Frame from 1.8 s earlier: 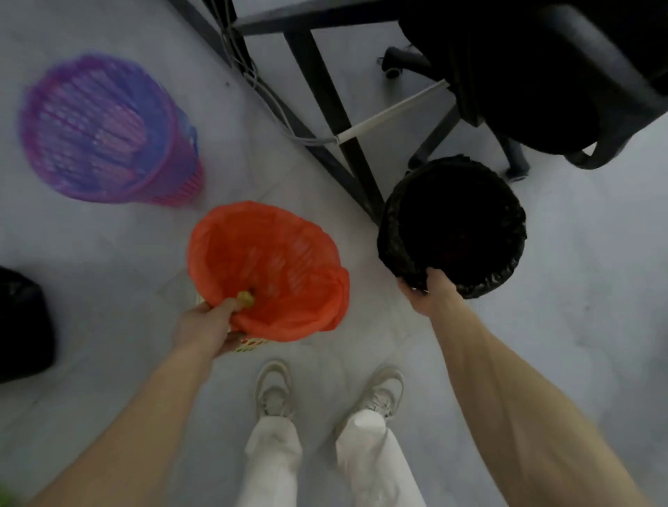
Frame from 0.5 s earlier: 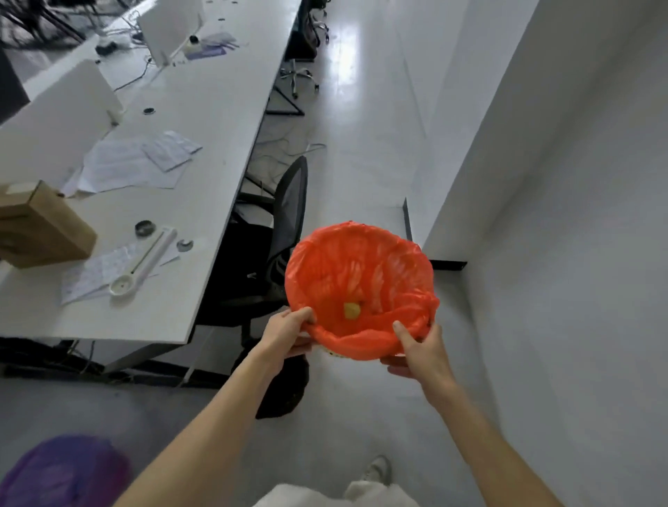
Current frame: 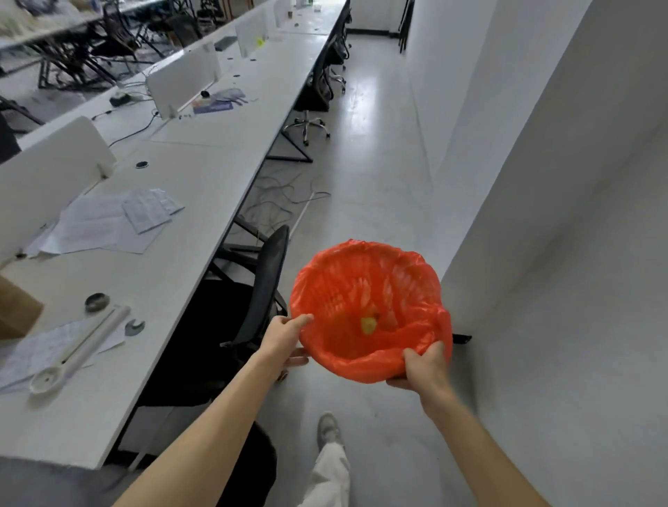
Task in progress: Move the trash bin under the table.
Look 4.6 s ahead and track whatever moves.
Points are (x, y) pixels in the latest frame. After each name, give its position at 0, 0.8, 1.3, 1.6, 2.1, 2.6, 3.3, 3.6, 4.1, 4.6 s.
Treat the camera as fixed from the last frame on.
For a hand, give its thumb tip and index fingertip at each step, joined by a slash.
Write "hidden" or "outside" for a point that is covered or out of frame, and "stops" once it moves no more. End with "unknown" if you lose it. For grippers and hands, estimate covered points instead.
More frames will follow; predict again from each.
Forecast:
bin with orange liner: (369, 310) (356, 154) (347, 100) (344, 84) (351, 73) (343, 84) (326, 126) (324, 136) (324, 119) (331, 67)
left hand: (313, 314)/(305, 323) (329, 167)/(324, 166) (323, 107)/(322, 115) (323, 90)/(322, 98) (334, 79)/(333, 83) (315, 69)/(311, 68) (306, 84)/(303, 74) (306, 83)/(303, 74) (307, 85)/(303, 73) (316, 76)/(306, 75)
right hand: (408, 353)/(417, 342) (377, 168)/(385, 167) (367, 112)/(371, 111) (361, 93)/(366, 92) (365, 82)/(368, 83) (355, 81)/(357, 82) (335, 128)/(339, 129) (331, 140)/(334, 144) (326, 124)/(328, 129) (319, 71)/(316, 75)

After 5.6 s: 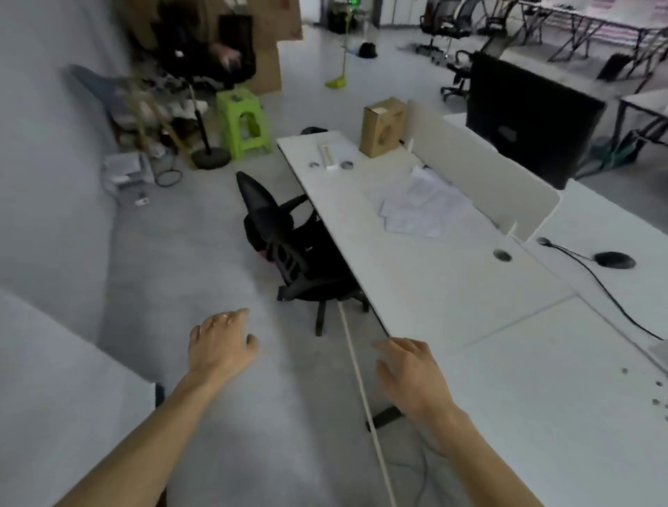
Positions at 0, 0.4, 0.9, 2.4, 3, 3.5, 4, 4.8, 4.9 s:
pink bin with blue liner: hidden hidden hidden (337, 179) (337, 179) (337, 179) (330, 156) (238, 94) (218, 96)
bin with loose black liner: (313, 131) (313, 131) (313, 131) (313, 131) (313, 131) (313, 131) (316, 128) (289, 89) (275, 94)
left hand: (251, 334)/(246, 308) (176, 274)/(167, 259) (145, 168)/(142, 161) (254, 81)/(258, 84) (293, 101)/(293, 106) (304, 139)/(299, 145) (309, 124)/(308, 125) (289, 84)/(291, 87) (278, 88)/(281, 92)
right hand: (386, 364)/(376, 358) (277, 253)/(271, 244) (216, 166)/(219, 166) (270, 86)/(275, 88) (307, 109)/(310, 114) (326, 163)/(319, 171) (321, 141)/(316, 156) (227, 86)/(228, 86) (211, 88)/(211, 89)

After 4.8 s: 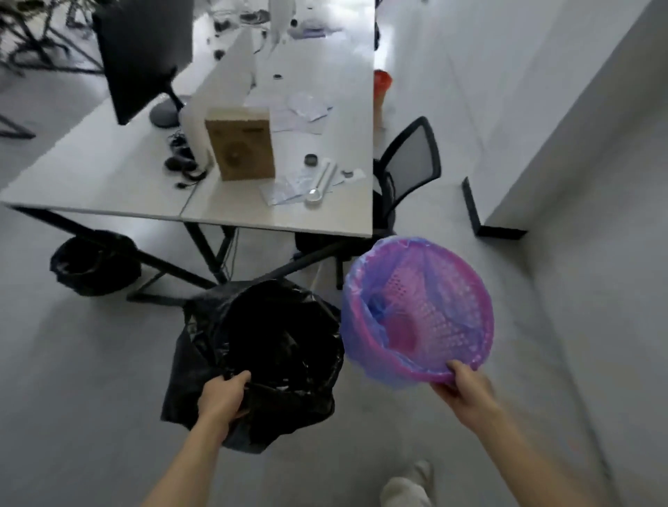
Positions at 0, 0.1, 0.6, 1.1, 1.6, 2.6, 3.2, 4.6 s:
pink bin with blue liner: (417, 310) (466, 318) (630, 273) (614, 172) (553, 111) (494, 29) outside outside
bin with loose black liner: (261, 355) (307, 341) (478, 285) (501, 192) (480, 129) (428, 55) (427, 23) outside
left hand: (248, 374)/(240, 383) (297, 351)/(289, 357) (472, 270)/(461, 273) (499, 178)/(495, 182) (488, 110)/(483, 114) (433, 35)/(425, 41) (428, 5)/(423, 10) outside
right hand: (443, 366)/(442, 359) (489, 373)/(487, 364) (652, 314)/(649, 309) (630, 196)/(627, 196) (579, 119)/(575, 125) (501, 33)/(500, 36) outside outside

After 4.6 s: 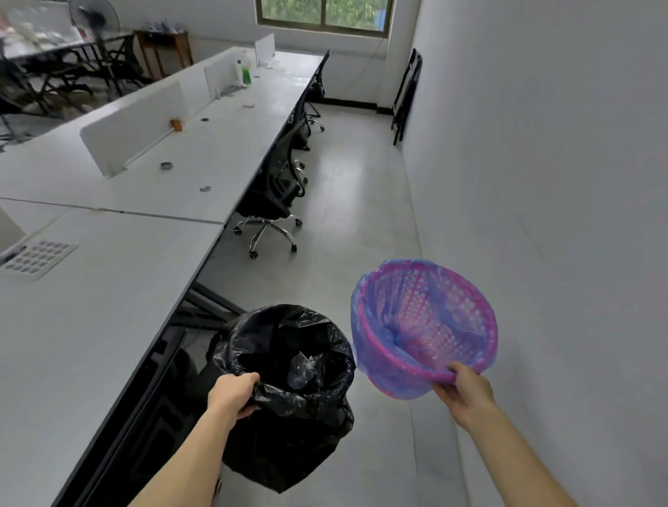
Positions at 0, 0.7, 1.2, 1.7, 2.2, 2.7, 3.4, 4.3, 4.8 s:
pink bin with blue liner: (423, 327) (400, 192) (386, 155) (379, 145) (349, 137) (326, 153) (297, 189) (294, 193) (294, 193)
bin with loose black liner: (284, 387) (324, 218) (328, 168) (337, 155) (330, 148) (325, 153) (328, 186) (344, 120) (360, 92)
left hand: (259, 380)/(254, 388) (308, 211)/(304, 217) (317, 165)/(315, 169) (328, 154)/(327, 157) (329, 149)/(330, 150) (328, 154)/(330, 155) (333, 187)/(335, 187) (341, 122)/(338, 126) (349, 90)/(346, 93)
right hand: (442, 371)/(441, 364) (415, 199)/(414, 198) (397, 157)/(397, 158) (390, 141)/(390, 142) (362, 129)/(361, 130) (339, 141)/(336, 144) (317, 179)/(315, 178) (353, 118)/(352, 120) (372, 90)/(370, 89)

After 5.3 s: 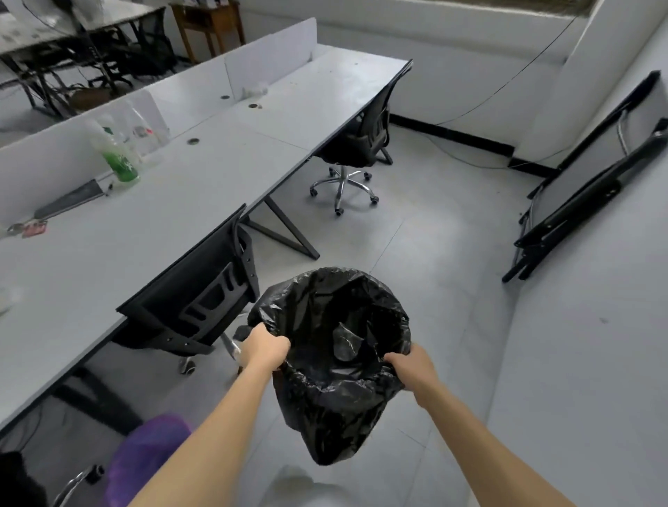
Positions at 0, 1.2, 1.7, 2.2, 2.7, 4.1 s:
bin with loose black liner: (332, 353) (407, 154) (435, 112) (462, 81) (451, 94) (411, 147)
left hand: (279, 349)/(275, 342) (379, 147)/(375, 148) (413, 114)/(411, 110) (438, 70)/(434, 74) (422, 57)/(415, 54) (405, 73)/(404, 64)
right hand: (387, 359)/(389, 355) (435, 143)/(452, 152) (461, 118)/(460, 118) (484, 87)/(487, 88) (470, 87)/(474, 88) (417, 147)/(418, 152)

